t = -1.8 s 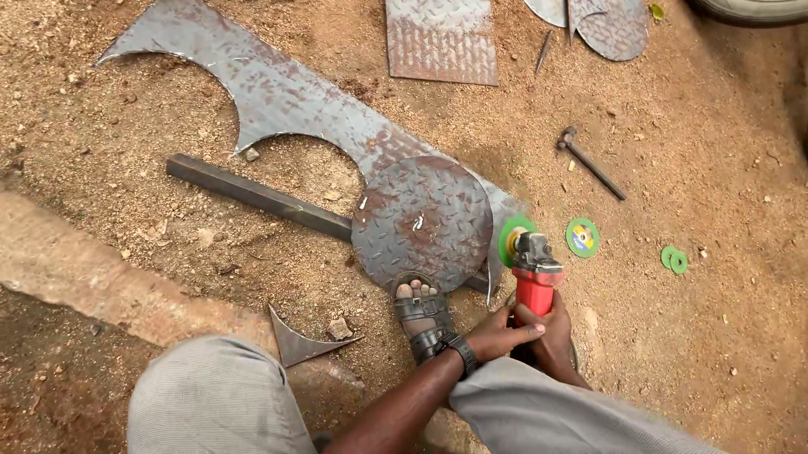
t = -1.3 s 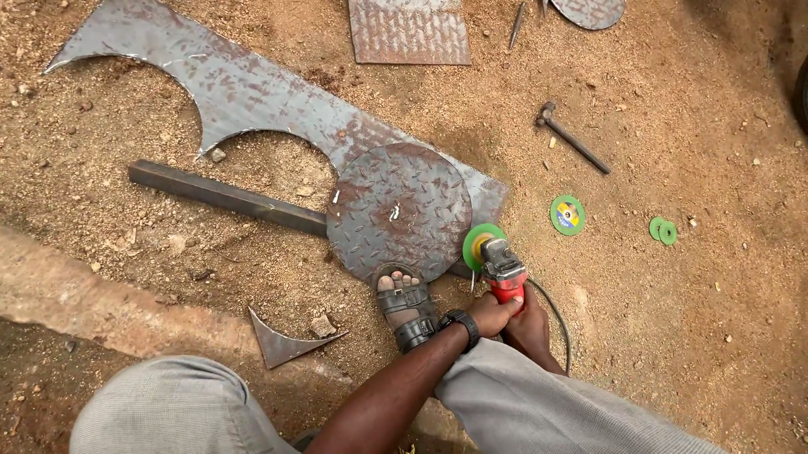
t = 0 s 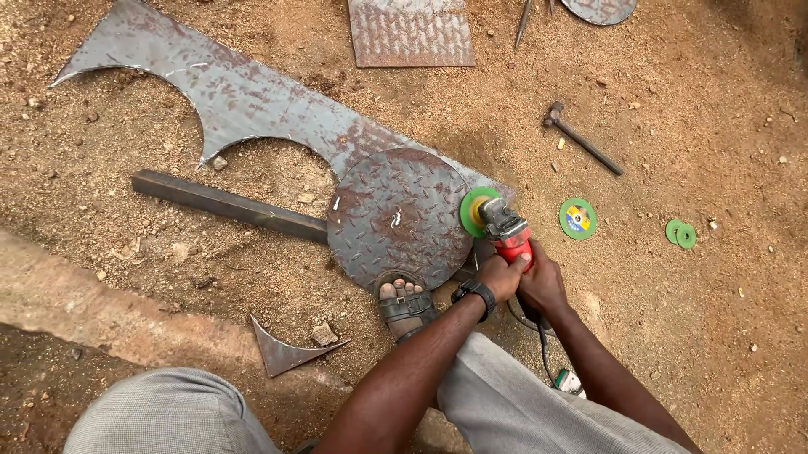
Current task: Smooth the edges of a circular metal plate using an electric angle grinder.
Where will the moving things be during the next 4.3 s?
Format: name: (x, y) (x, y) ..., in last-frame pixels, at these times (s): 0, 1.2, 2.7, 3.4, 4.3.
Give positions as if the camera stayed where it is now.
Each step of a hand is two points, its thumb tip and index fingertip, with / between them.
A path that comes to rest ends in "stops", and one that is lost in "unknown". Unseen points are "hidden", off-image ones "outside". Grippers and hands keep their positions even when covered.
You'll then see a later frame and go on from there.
red and black angle grinder: (515, 251) (503, 179) (386, 151) (356, 196) (572, 268)
left hand: (527, 255)/(510, 269) (516, 175)/(512, 210) (389, 149)/(424, 161) (349, 201)/(376, 190) (362, 234)/(326, 227)
right hand: (516, 266)/(528, 236) (507, 197)/(513, 170) (394, 173)/(393, 141) (350, 210)/(351, 185) (545, 275)/(556, 255)

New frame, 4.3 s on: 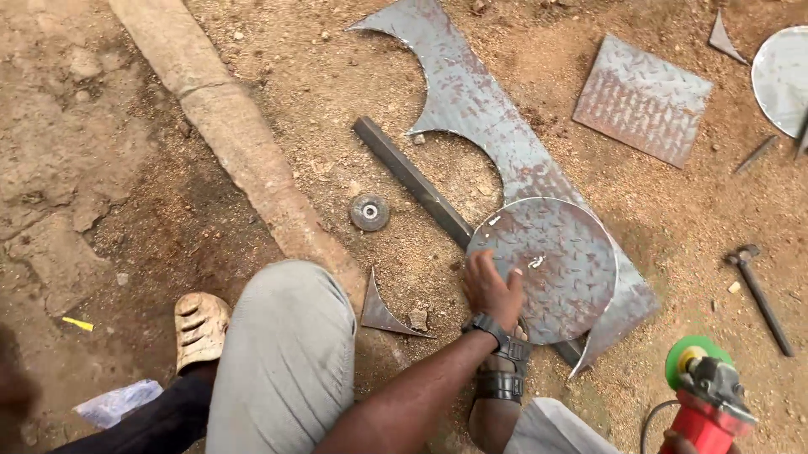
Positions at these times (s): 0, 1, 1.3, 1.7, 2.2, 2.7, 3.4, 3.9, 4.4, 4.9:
red and black angle grinder: (702, 431) (691, 417) (713, 376) (710, 365) (691, 414) outside (689, 423) outside outside (702, 444)
circular checkered metal plate: (542, 269) (563, 281) (574, 292) (572, 288) (568, 287) (567, 299) (578, 297) (573, 298) (582, 301) (588, 299)
left hand: (514, 272)/(486, 249) (511, 297)/(504, 304) (522, 286)/(503, 296) (529, 278)/(518, 294) (527, 280)/(517, 294) (521, 301)/(511, 318) (530, 316)/(556, 288) (532, 322)/(547, 289) (542, 332)/(548, 294) (540, 330)/(546, 302)
right hand: (665, 418)/(687, 407) (667, 422)/(704, 410) (694, 384)/(724, 370) (697, 377)/(716, 361) (675, 423)/(692, 414) outside/(664, 450) (674, 432)/(696, 423) outside outside (683, 449)/(716, 442)

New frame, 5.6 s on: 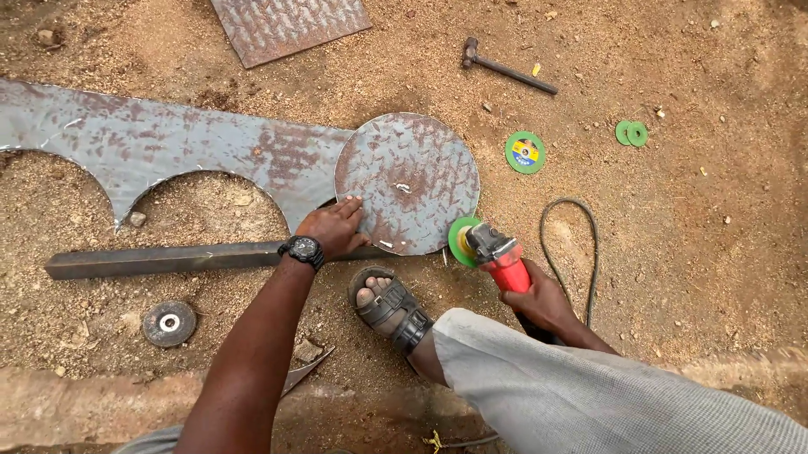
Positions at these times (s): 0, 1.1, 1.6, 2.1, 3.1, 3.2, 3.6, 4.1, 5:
red and black angle grinder: (511, 277) (527, 249) (498, 290) (496, 297) (497, 297) (497, 298) (504, 295) (508, 292) (551, 278)
circular checkered metal plate: (407, 184) (416, 173) (416, 171) (416, 171) (418, 168) (418, 168) (416, 170) (418, 165) (426, 116)
left hand: (366, 240)/(360, 211) (398, 236)/(381, 216) (397, 236)/(379, 218) (397, 235)/(381, 218) (397, 233)/(380, 217) (397, 234)/(381, 216) (397, 234)/(380, 217) (373, 217)/(379, 208) (394, 108)/(387, 95)
right hand: (507, 299)/(515, 268) (518, 269)/(534, 234) (492, 311)/(501, 275) (486, 319)/(499, 284) (484, 320)/(497, 286) (484, 321)/(499, 285) (497, 317)/(512, 278) (500, 312)/(516, 276) (535, 290)/(555, 270)

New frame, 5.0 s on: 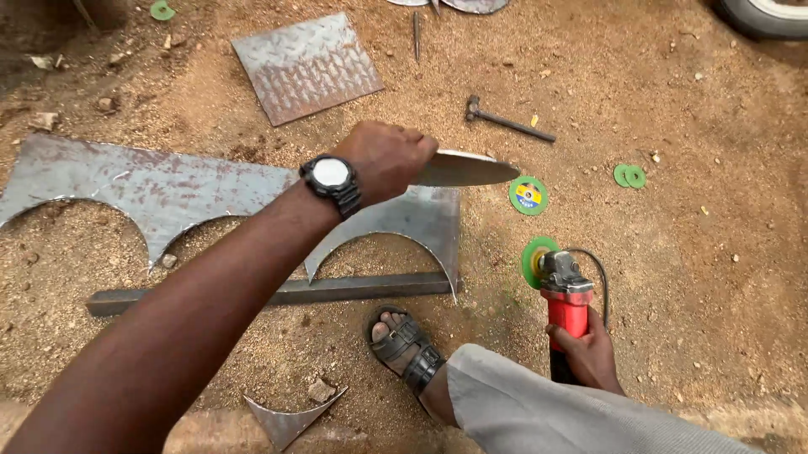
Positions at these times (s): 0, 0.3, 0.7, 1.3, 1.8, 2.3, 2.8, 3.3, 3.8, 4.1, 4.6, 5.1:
red and black angle grinder: (568, 319) (559, 306) (521, 273) (460, 231) (455, 225) (456, 217) (460, 216) (467, 223) (462, 218) stops
circular checkered metal plate: (444, 168) (353, 171) (303, 191) (311, 183) (314, 180) (310, 182) (309, 180) (314, 182) (313, 182) (316, 184) stops
left hand: (417, 161)/(411, 151) (337, 142)/(329, 147) (291, 170)/(269, 170) (309, 158)/(295, 159) (323, 152)/(309, 152) (340, 156)/(325, 147) (344, 153)/(317, 155) (350, 153)/(324, 153) (355, 155)/(328, 154) (361, 157)/(330, 160) (371, 158)/(345, 154) (371, 162)/(346, 157)
right hand: (552, 330)/(571, 311) (545, 317)/(557, 293) (516, 288)/(523, 251) (443, 244)/(452, 216) (439, 240)/(450, 211) (439, 235)/(453, 204) (444, 233)/(464, 197) (449, 239)/(463, 211) (442, 234)/(461, 203) (444, 235)/(461, 208) (446, 234)/(473, 191) (443, 233)/(468, 194)

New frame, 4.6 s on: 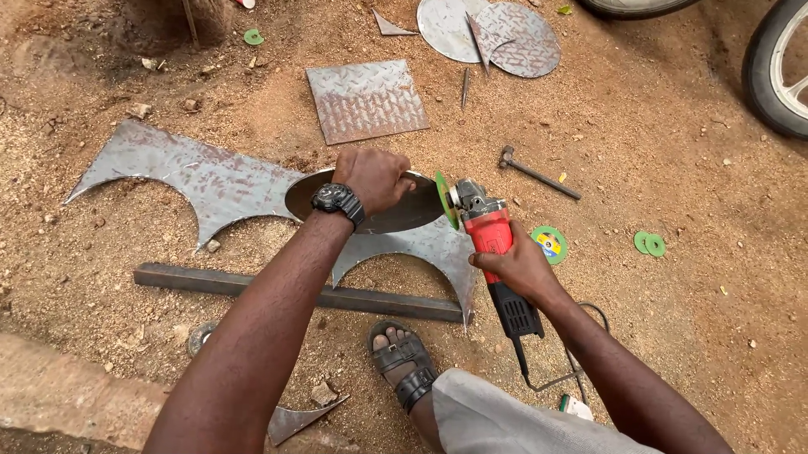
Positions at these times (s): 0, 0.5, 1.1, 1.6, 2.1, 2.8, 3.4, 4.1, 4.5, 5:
red and black angle grinder: (494, 247) (491, 246) (525, 274) (513, 258) (528, 259) (528, 258) (535, 269) (533, 294) (505, 287) (520, 272)
circular checkered metal plate: (366, 202) (366, 202) (373, 197) (391, 200) (400, 199) (398, 203) (402, 207) (377, 206) (386, 200) (395, 205)
left hand: (415, 185)/(393, 179) (414, 188)/(392, 182) (368, 184)/(356, 169) (401, 186)/(385, 179) (426, 190)/(412, 180) (434, 194)/(418, 187) (427, 203)/(423, 183) (409, 199)/(384, 190) (425, 195)/(399, 182) (438, 197)/(411, 188)
right hand: (473, 262)/(501, 228) (470, 261)/(497, 230) (504, 283)/(523, 260) (497, 272)/(522, 238) (507, 272)/(527, 253) (506, 278)/(529, 251) (513, 283)/(535, 254) (514, 305)/(533, 279) (489, 296)/(511, 269) (499, 287)/(517, 263)

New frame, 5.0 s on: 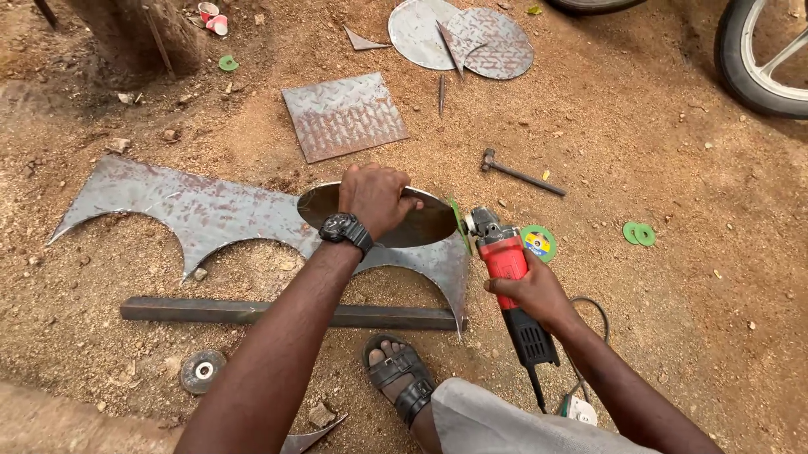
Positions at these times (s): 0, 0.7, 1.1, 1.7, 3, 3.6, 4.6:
red and black angle grinder: (509, 271) (509, 257) (528, 286) (518, 295) (490, 261) (491, 260) (515, 321)
circular checkered metal plate: (379, 214) (377, 208) (385, 208) (354, 219) (367, 209) (373, 212) (252, 240)
left hand: (421, 203)/(394, 197) (429, 204)/(403, 193) (398, 201)/(383, 130) (382, 208)/(363, 204) (410, 200)/(402, 164) (418, 197)/(406, 165) (180, 239)/(194, 249)
right hand: (489, 288)/(505, 262) (488, 275)/(510, 245) (508, 301)/(532, 266) (501, 310)/(518, 281) (473, 281)/(498, 250) (471, 273)/(497, 248) (500, 335)/(512, 319)

